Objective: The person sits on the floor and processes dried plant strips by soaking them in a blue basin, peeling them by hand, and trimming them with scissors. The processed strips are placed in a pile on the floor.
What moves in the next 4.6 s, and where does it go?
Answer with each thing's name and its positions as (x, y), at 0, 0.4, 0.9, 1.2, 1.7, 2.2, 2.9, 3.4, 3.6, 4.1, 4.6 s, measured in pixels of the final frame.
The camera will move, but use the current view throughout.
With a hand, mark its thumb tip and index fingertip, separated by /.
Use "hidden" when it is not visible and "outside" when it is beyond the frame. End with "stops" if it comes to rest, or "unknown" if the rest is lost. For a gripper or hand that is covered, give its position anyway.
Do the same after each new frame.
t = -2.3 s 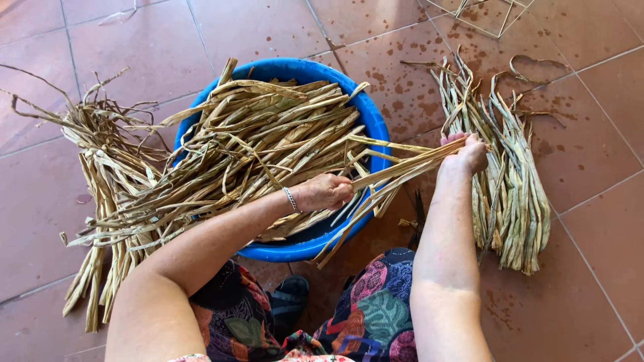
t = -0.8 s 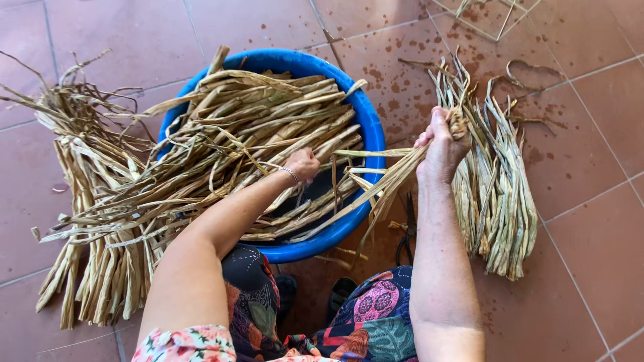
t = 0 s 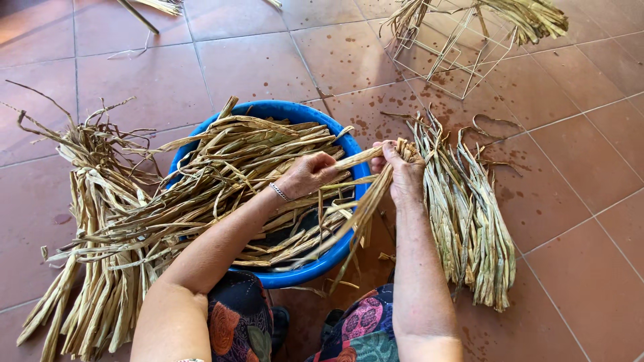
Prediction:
thick bundle of dried plant strips: (377, 186) (372, 181) (363, 177) (353, 176) (355, 181) (351, 183) (345, 184) (352, 193) (358, 192) (369, 193) (351, 204)
left hand: (338, 170)/(337, 166) (316, 156)/(323, 146) (326, 161)/(327, 168) (318, 152)/(314, 138) (330, 162)/(327, 175) (334, 170)/(345, 156) (333, 167)/(328, 167) (330, 156)/(335, 145) (340, 165)/(341, 159) (327, 182)/(328, 184) (355, 165)/(355, 177)
right hand: (388, 146)/(385, 144) (359, 167)/(357, 154) (361, 158)/(364, 154) (344, 168)/(347, 155) (352, 160)/(355, 157) (347, 167)/(348, 160) (339, 167)/(340, 161) (350, 151)/(349, 147) (373, 144)/(366, 147) (413, 141)/(404, 144) (357, 154)/(346, 155)

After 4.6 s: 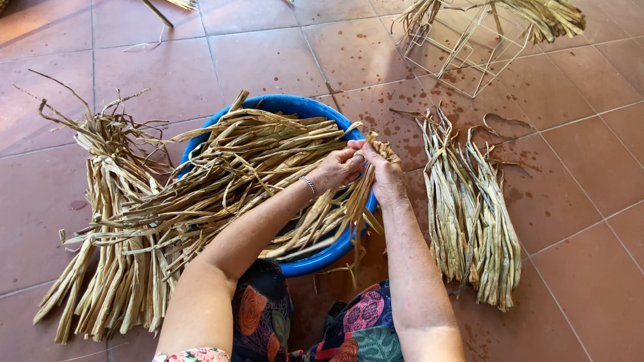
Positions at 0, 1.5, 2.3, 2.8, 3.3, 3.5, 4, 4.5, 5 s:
thick bundle of dried plant strips: (360, 193) (405, 191) (433, 203) (438, 203) (457, 164) (452, 142) (416, 154) (329, 190) (312, 204)
left hand: (366, 155)/(365, 168) (345, 207)/(336, 219) (292, 198)/(282, 208) (271, 182)/(268, 189) (295, 173)/(303, 172) (301, 167)/(307, 168) (265, 170)/(267, 148) (301, 232)/(327, 196) (287, 232)/(301, 219)
right hand: (369, 143)/(357, 144) (484, 177)/(480, 177) (549, 213)/(547, 216) (585, 220)/(578, 224) (536, 160)/(532, 161) (520, 142)/(515, 142) (472, 118)/(467, 119) (345, 157)/(348, 163) (314, 216)/(305, 217)

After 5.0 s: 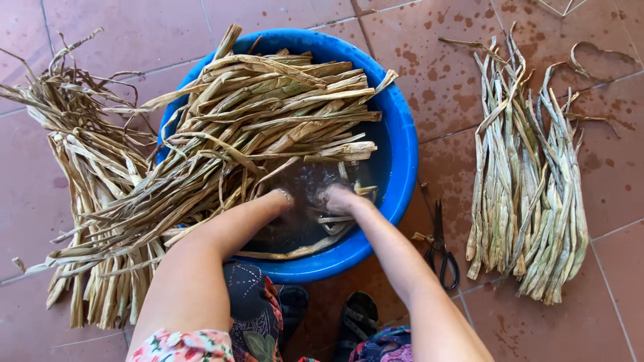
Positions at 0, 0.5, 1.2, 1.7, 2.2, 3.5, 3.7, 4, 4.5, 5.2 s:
thick bundle of dried plant strips: (327, 199) (373, 191) (523, 199) (499, 238) (559, 198) (540, 194) stops
black scissors: (440, 249) (440, 249) (440, 249) (440, 249) (440, 249) (443, 244) (457, 250) (456, 248) (462, 237) (470, 255)
left hand: (297, 228)/(314, 208) (377, 206)/(376, 112) (327, 201)/(319, 190) (377, 151)/(361, 146) (450, 181)/(460, 156) (411, 187)/(417, 178) (417, 185)/(423, 174) (422, 189)/(417, 171) (428, 200)/(432, 181) (421, 192)/(421, 188)
right hand: (330, 202)/(319, 202) (388, 117)/(380, 114) outside (617, 283)/(599, 277) (550, 272)/(555, 270) (429, 254)/(449, 244) (448, 258)/(439, 242) (453, 256)/(434, 228) (453, 245)/(438, 252) (458, 254)/(440, 239)

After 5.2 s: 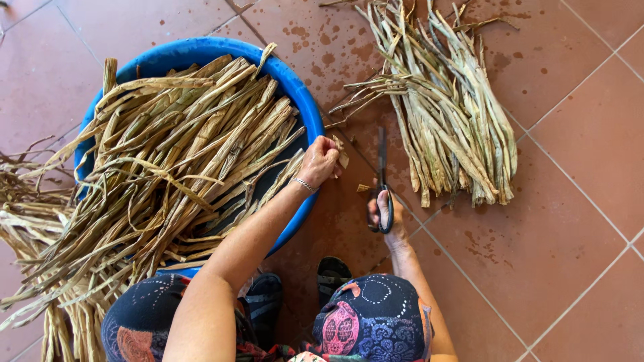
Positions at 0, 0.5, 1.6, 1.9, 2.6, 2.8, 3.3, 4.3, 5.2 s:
black scissors: (382, 187) (390, 215) (387, 206) stops
thin bundle of dried plant strips: hidden hidden hidden hidden hidden hidden hidden (224, 229) (272, 179)
small plant strip offcuts: (339, 153) (330, 139) (248, 177) (247, 179) (265, 177) (260, 167) (208, 142) hidden hidden
left hand: (336, 150)/(336, 147) (323, 134)/(324, 130) (246, 170)/(253, 167) (244, 176)/(252, 170) (266, 167)/(271, 169) (270, 173)/(270, 168) (210, 121)/(231, 120) (93, 311)/(103, 312) (277, 180)/(278, 179)
right hand: (382, 192)/(370, 187) (386, 230)/(399, 216) (316, 176)/(311, 164) (337, 151)/(340, 147) (337, 146)/(339, 134) (337, 151)/(335, 145) (184, 145)/(197, 141) (165, 178)/(178, 174) (277, 129)/(282, 123)

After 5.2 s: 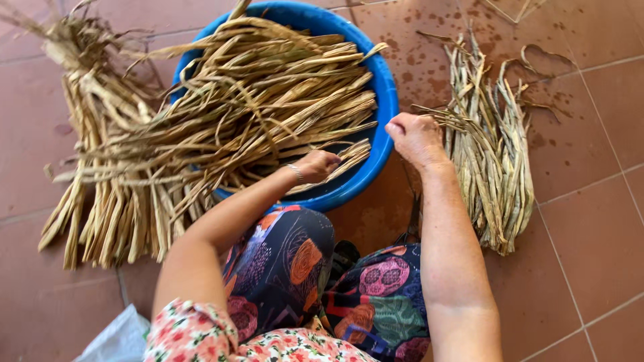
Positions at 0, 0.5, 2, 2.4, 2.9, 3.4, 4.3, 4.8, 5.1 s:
thin bundle of dried plant strips: (342, 163) (350, 139) (391, 144) (379, 149) (376, 141) (365, 132) (389, 126) (379, 141) (383, 129)
left hand: (337, 165)/(336, 165) (361, 139)/(364, 140) (355, 153)/(344, 162) (303, 166)/(294, 175) (263, 166)/(271, 164) (326, 176)/(318, 177) (374, 123)/(367, 138) (308, 163)/(301, 172) (279, 166)/(286, 161)
right hand: (388, 125)/(392, 122) (392, 130)/(393, 130) (475, 104)/(472, 108) (497, 129)/(487, 128) (496, 92)/(476, 91) (414, 91)/(407, 86) (440, 85)/(425, 89) (474, 103)/(458, 105) (495, 92)/(475, 91)

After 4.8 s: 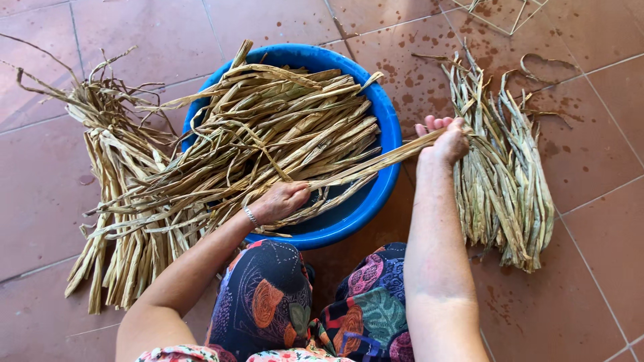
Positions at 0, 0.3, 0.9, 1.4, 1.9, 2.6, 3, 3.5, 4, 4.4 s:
thin bundle of dried plant strips: (372, 165) (374, 154) (376, 146) (376, 159) (392, 159) (379, 194) (370, 188) (372, 201) (369, 183) (369, 182)
left hand: (306, 191)/(300, 200) (280, 195)/(287, 190) (315, 193)/(314, 194) (317, 141)/(321, 145) (395, 143)/(395, 148) (390, 180)/(388, 178) (386, 175)/(382, 173) (391, 192)/(388, 191) (385, 175)/(381, 171) (380, 174)/(376, 173)
right hand: (464, 119)/(449, 123) (481, 108)/(462, 109) (445, 97)/(432, 94) (445, 107)/(435, 105) (437, 134)/(427, 130) (412, 279)/(425, 265) (428, 261)/(421, 246) (417, 258)/(413, 236) (403, 252)/(417, 241) (402, 229)/(407, 220)

